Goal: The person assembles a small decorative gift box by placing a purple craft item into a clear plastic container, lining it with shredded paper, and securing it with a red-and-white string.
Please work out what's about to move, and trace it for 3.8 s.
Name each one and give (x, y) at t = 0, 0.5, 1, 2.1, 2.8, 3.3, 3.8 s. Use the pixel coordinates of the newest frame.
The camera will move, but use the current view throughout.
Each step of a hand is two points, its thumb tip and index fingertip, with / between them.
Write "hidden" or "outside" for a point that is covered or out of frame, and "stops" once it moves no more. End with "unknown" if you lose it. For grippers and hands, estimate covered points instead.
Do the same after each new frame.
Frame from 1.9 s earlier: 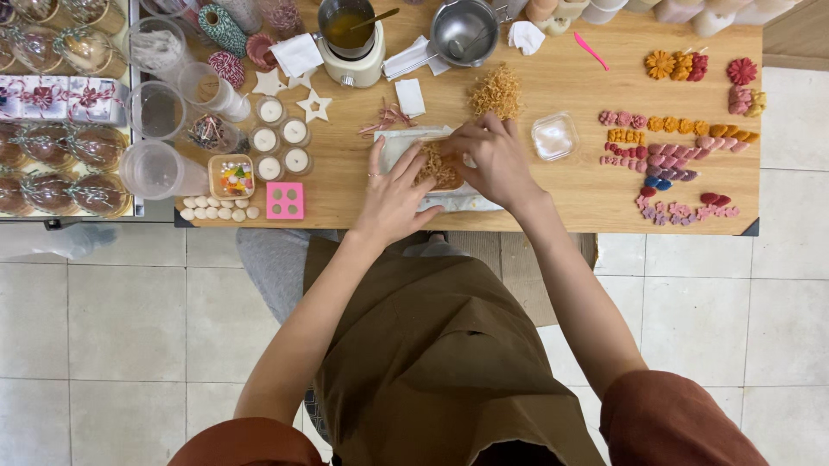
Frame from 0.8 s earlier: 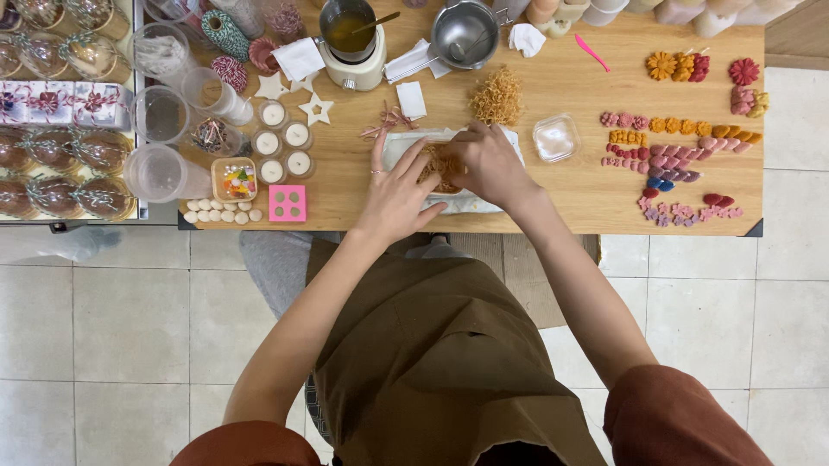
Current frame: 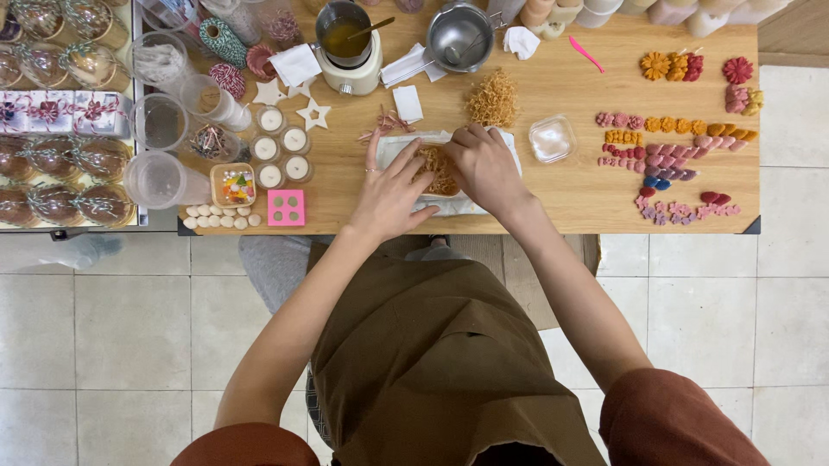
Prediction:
left hand: (433, 211)/(425, 178) (435, 210)/(432, 177) (434, 209)/(415, 187) (528, 245)/(540, 211) (513, 272)/(523, 244) (515, 267)/(525, 237) (511, 265)/(517, 240)
right hand: (450, 172)/(448, 160) (455, 177)/(447, 158) (445, 181)/(432, 160) (644, 131)/(649, 125) (645, 93)/(654, 91) stops

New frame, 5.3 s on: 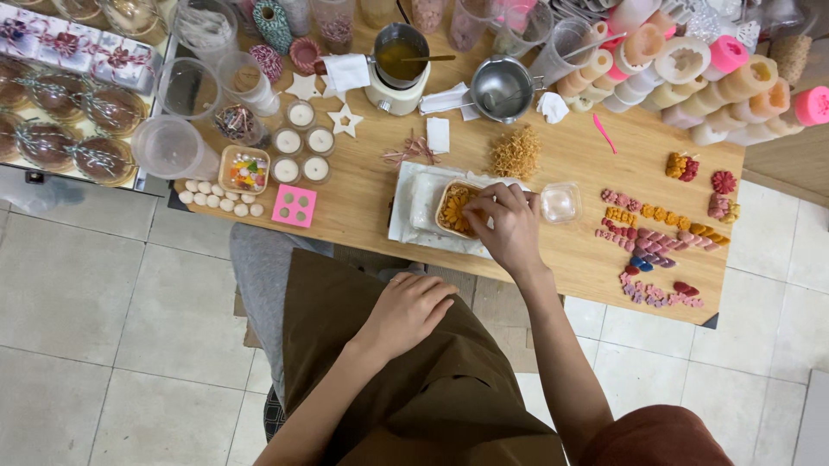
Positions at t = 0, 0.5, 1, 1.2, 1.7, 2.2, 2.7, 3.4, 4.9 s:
pink ribbon bow: (403, 153) (403, 153) (394, 143) (409, 148) (470, 191) (479, 221) (485, 221) (492, 219) (488, 215)
left hand: (446, 300)/(447, 288) (378, 150)/(382, 141) (379, 145)/(373, 142) (402, 157)/(396, 155) (457, 202)/(465, 195) (475, 235)/(480, 206) (478, 228)/(477, 210) (484, 231)/(489, 223) (479, 217)/(478, 217)
right hand: (466, 214)/(470, 207) (525, 205)/(527, 199) (527, 211)/(530, 204) (509, 204)/(518, 189) (491, 204)/(490, 184) (491, 218)/(487, 198) (498, 217)/(496, 196) (512, 208)/(511, 187) (514, 211)/(511, 209)

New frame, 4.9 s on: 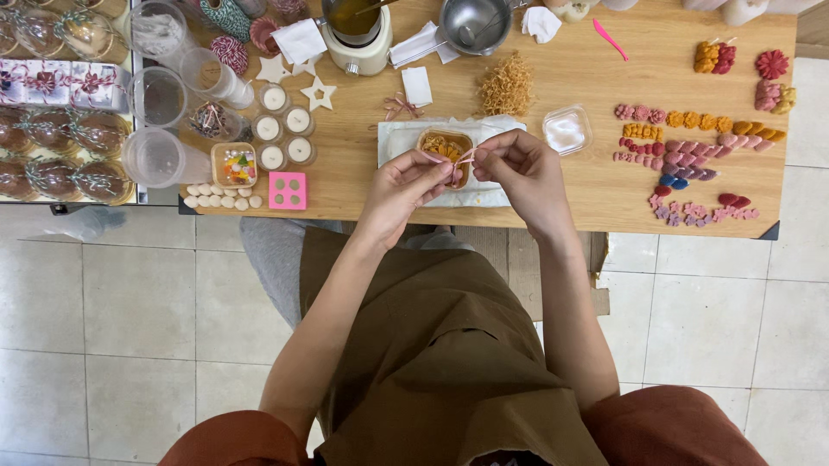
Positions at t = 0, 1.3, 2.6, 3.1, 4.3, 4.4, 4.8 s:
pink ribbon bow: (455, 162) (459, 184) (442, 152) stops
left hand: (444, 165)/(445, 166) (460, 201)/(475, 140) (433, 153)/(429, 150) (416, 162)/(410, 137) (354, 170)/(343, 153) (351, 171)/(343, 156) (367, 184)/(366, 175)
right hand: (482, 153)/(481, 151) (470, 186)/(467, 168) (457, 149)/(459, 140) (458, 149)/(461, 139) (511, 152)/(512, 147) (508, 156)/(510, 154) (526, 145)/(522, 149)

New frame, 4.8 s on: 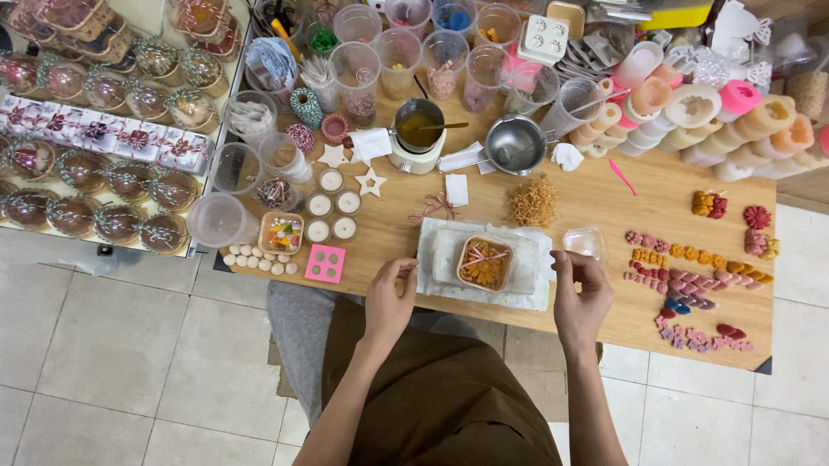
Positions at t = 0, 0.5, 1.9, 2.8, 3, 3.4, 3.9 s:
small round brown tag: hidden hidden hidden (388, 195) (477, 297) (512, 315) (493, 269)
left hand: (414, 271)/(413, 263) (413, 269)/(413, 263) (299, 132)/(303, 134) (378, 201)/(378, 193) (466, 294)/(464, 282) (496, 313)/(493, 299) (469, 307)/(464, 288)
right hand: (562, 257)/(556, 259) (576, 258)/(572, 259) (566, 264)/(563, 263) (532, 276)/(533, 260) (506, 311)/(504, 290) (519, 313)/(520, 306) (499, 268)/(504, 264)

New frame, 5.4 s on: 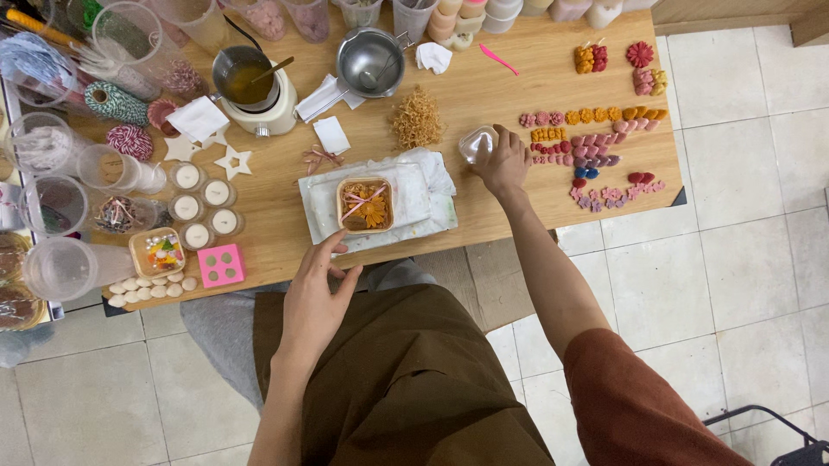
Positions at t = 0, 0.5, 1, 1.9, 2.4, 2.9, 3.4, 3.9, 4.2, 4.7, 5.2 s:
small square kraft paper box: (365, 205) (365, 205) (365, 205) (365, 205) (373, 209) (374, 206) (372, 206) (378, 205) (374, 207) (378, 210) (379, 215)
orange wax daisy flower: (367, 210) (367, 210) (367, 210) (367, 210) hidden hidden hidden hidden hidden hidden (379, 222)
clear square plastic lid: (481, 146) (497, 144) (416, 255) (413, 182) (365, 212) (366, 210) (367, 208) (372, 206) (374, 206) (377, 209) (379, 216)
left hand: (358, 270)/(340, 231) (367, 274)/(339, 226) (420, 296)/(380, 230) (352, 245)/(313, 209) (343, 228)/(346, 215) (350, 232)/(348, 217) (341, 188)/(334, 177) (350, 182)/(345, 176) (341, 193)/(334, 186) (357, 239)/(346, 208) (358, 242)/(340, 210)
right hand: (472, 156)/(496, 123) (506, 144)/(511, 119) (447, 238)/(412, 210) (410, 223)/(419, 156) (379, 245)/(363, 185) (378, 243)/(363, 184) (377, 244)/(361, 184) (378, 244)/(361, 181) (389, 231)/(391, 169) (411, 192)/(405, 193) (414, 231)/(407, 201)

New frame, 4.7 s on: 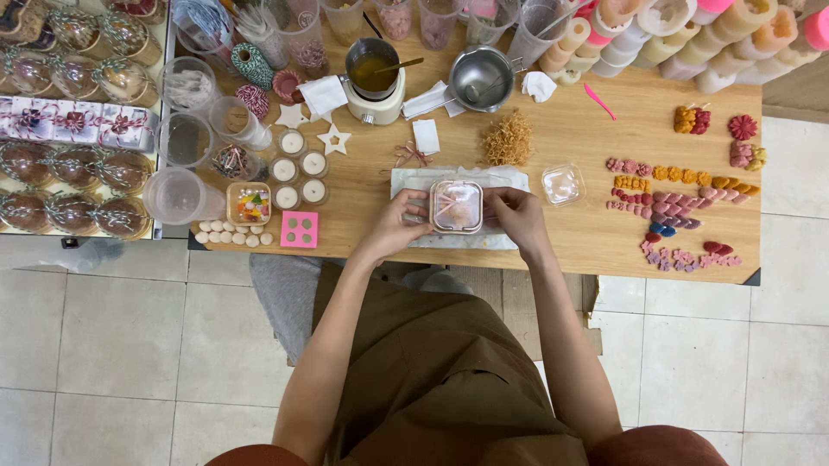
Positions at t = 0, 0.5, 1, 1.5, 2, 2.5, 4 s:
left hand: (431, 229)/(427, 199) (434, 231)/(422, 199) outside (319, 24)/(320, 15) (312, 18)/(313, 9) (321, 24)/(316, 16) outside
right hand: (492, 197)/(484, 197) (491, 231)/(488, 203) (529, 207)/(527, 191) (543, 195)/(529, 189) (535, 184)/(521, 180) (533, 196)/(520, 189) outside

